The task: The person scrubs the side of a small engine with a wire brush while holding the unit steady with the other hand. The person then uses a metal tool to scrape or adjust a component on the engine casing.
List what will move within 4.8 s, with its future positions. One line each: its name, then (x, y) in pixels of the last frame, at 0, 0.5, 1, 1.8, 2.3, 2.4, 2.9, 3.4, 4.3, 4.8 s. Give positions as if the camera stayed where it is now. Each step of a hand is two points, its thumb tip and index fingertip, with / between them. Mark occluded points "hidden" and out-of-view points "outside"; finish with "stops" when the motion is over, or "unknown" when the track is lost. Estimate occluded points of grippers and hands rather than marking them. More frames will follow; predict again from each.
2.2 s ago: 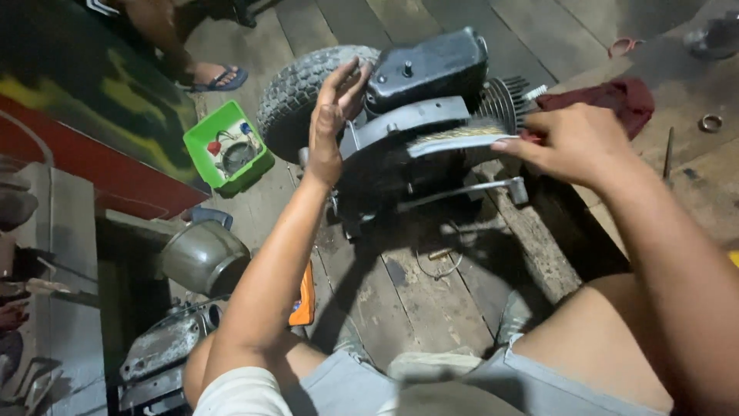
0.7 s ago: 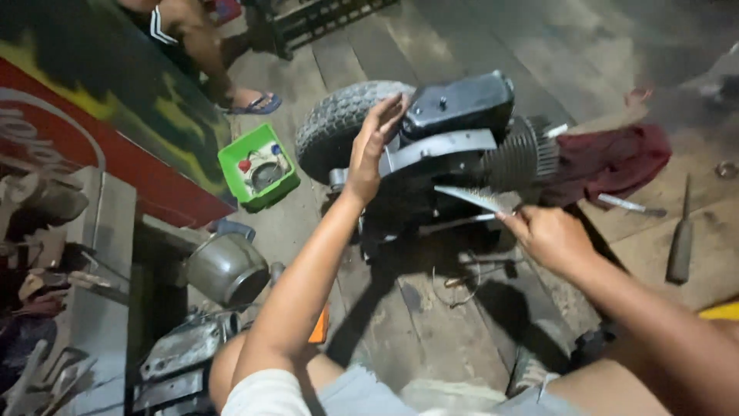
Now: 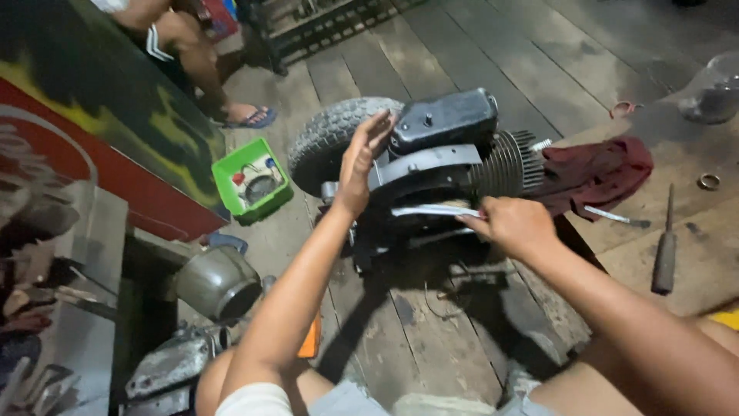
wire brush with white and red handle: (450, 210) (432, 211) (447, 205) (441, 209) (404, 207) (402, 204) (412, 191) (444, 178) (470, 180) (443, 187)
left hand: (364, 151)/(385, 110) (357, 147)/(380, 110) (348, 147)/(379, 114) (346, 145)/(375, 114) (356, 144)/(378, 105) (354, 144)/(377, 104) (349, 143)/(378, 106) (353, 146)/(379, 104) (360, 150)/(387, 107) (367, 150)/(393, 107)
right hand: (466, 224)/(492, 221) (447, 219)/(475, 215) (465, 209)/(493, 205) (455, 217)/(499, 213) (406, 216)/(445, 209) (406, 211)/(443, 209) (423, 199)/(465, 195) (454, 190)/(495, 188) (494, 188)/(515, 177) (467, 201)/(493, 196)

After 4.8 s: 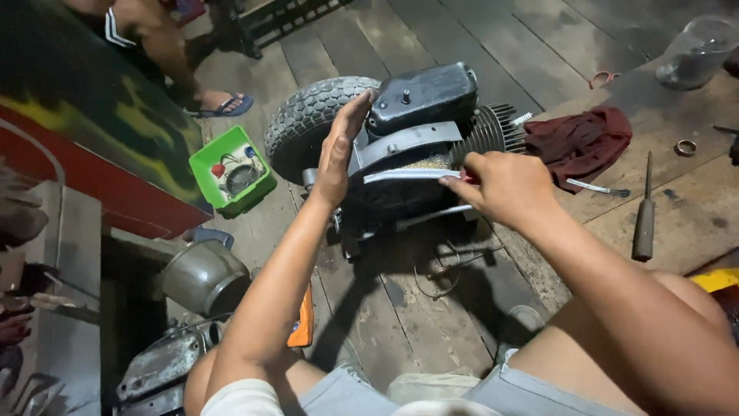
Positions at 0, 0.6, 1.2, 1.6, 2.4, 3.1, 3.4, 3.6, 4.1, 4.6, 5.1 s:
wire brush with white and red handle: (425, 172) (454, 159) (446, 161) (450, 160) (461, 155) (454, 159) (424, 169) (460, 152) (461, 152) (450, 158) (439, 160)
left hand: (342, 137)/(369, 90) (346, 143)/(368, 91) (342, 146)/(364, 97) (341, 145)/(363, 97) (341, 147)/(363, 98) (340, 146)/(361, 91) (339, 145)/(359, 89) (340, 146)/(359, 91) (336, 145)/(357, 90) (335, 148)/(357, 90) (353, 154)/(358, 90)
right hand: (449, 185)/(476, 179) (480, 168)/(506, 164) (463, 169)/(497, 168) (461, 173)/(501, 168) (477, 164)/(508, 161) (472, 170)/(502, 167) (443, 181)/(474, 182) (478, 162)/(505, 157) (479, 161)/(502, 147) (470, 168)/(500, 164) (453, 171)/(486, 167)

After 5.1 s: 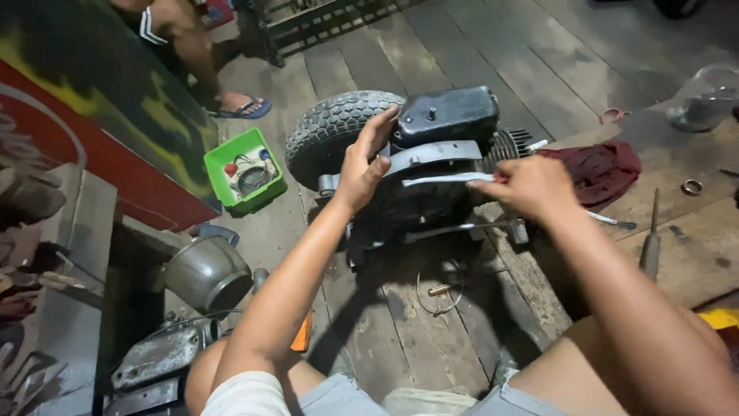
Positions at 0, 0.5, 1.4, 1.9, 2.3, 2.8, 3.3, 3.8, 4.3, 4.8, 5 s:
wire brush with white and red handle: (462, 177) (453, 175) (442, 181) (456, 182) (453, 184) (473, 176) (474, 179) (461, 181) (452, 184) (435, 187) (475, 173)
left hand: (391, 163)/(397, 103) (389, 165)/(392, 102) (394, 164)/(399, 104) (397, 168)/(400, 106) (406, 170)/(406, 109) (397, 169)/(402, 108) (397, 171)/(402, 109) (403, 166)/(408, 105) (402, 164)/(414, 111) (387, 158)/(406, 111) (382, 160)/(401, 112)
right hand: (475, 188)/(507, 187) (472, 190)/(493, 186) (460, 191)/(490, 194) (476, 194)/(502, 195) (473, 196)/(499, 200) (492, 185)/(522, 190) (491, 188)/(518, 190) (473, 193)/(504, 201) (462, 196)/(493, 203) (448, 201)/(482, 205) (489, 186)/(525, 189)

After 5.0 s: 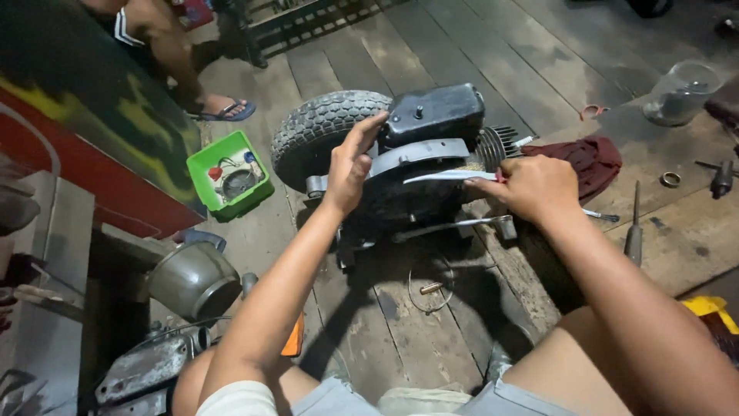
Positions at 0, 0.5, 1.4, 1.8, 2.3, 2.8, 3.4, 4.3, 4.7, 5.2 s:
wire brush with white and red handle: (462, 174) (431, 186) (401, 195) (388, 202) (406, 195) (435, 183) (470, 170) (466, 172) (467, 171) (452, 176)
left hand: (369, 162)/(388, 114) (361, 155)/(387, 114) (349, 145)/(385, 109) (353, 142)/(389, 105) (352, 153)/(387, 110) (340, 140)/(381, 111) (349, 146)/(386, 118) (353, 149)/(389, 118) (345, 151)/(383, 118) (346, 147)/(383, 117)
right hand: (476, 187)/(511, 189) (451, 209)/(484, 203) (405, 204)/(451, 199) (403, 215)/(425, 200) (418, 207)/(453, 200) (445, 193)/(478, 197) (477, 181)/(509, 180) (477, 181)/(510, 177) (480, 181)/(508, 175) (463, 187)/(496, 187)

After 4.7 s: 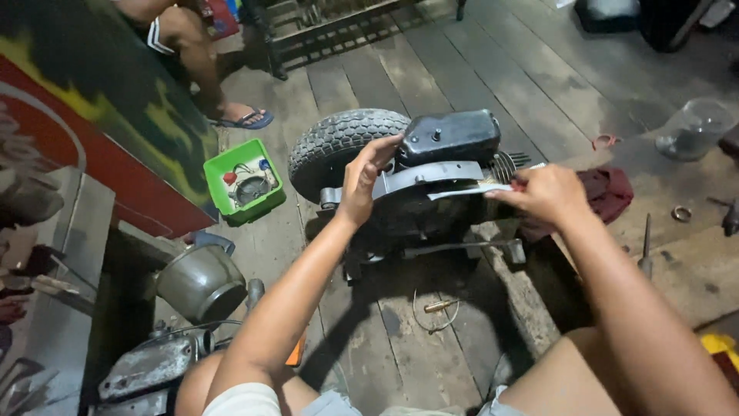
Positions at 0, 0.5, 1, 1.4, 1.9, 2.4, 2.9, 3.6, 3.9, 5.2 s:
wire brush with white and red handle: (482, 188) (466, 193) (448, 196) (450, 197) (472, 189) (490, 186) (468, 192) (485, 188) (472, 190) (479, 191)
left hand: (366, 167)/(402, 135) (367, 163)/(402, 134) (370, 164)/(405, 136) (371, 164)/(407, 136) (370, 169)/(405, 137) (372, 169)/(408, 138) (373, 167)/(408, 137) (375, 176)/(400, 136) (372, 176)/(397, 130) (380, 181)/(407, 138)
right hand: (495, 199)/(523, 194) (478, 203)/(511, 205) (459, 205)/(495, 209) (461, 204)/(494, 210) (484, 198)/(518, 197) (499, 195)/(529, 193) (479, 201)/(511, 201) (490, 195)/(530, 201) (486, 201)/(517, 199) (488, 200)/(521, 200)

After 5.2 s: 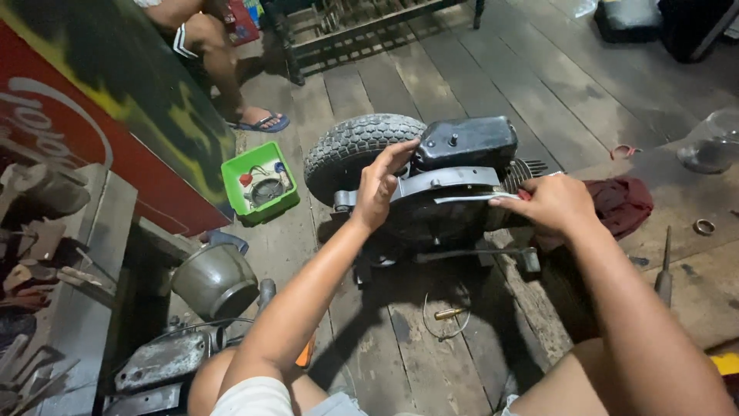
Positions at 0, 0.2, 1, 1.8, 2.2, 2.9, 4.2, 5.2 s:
wire brush with white and red handle: (488, 196) (450, 203) (472, 200) (494, 198) (488, 196) (468, 199) (483, 194) (467, 203)
right hand: (498, 206)/(531, 208) (461, 214)/(496, 220) (482, 210)/(516, 216) (507, 204)/(540, 209) (501, 204)/(532, 207) (476, 209)/(507, 214) (497, 202)/(534, 212) (477, 213)/(517, 226)

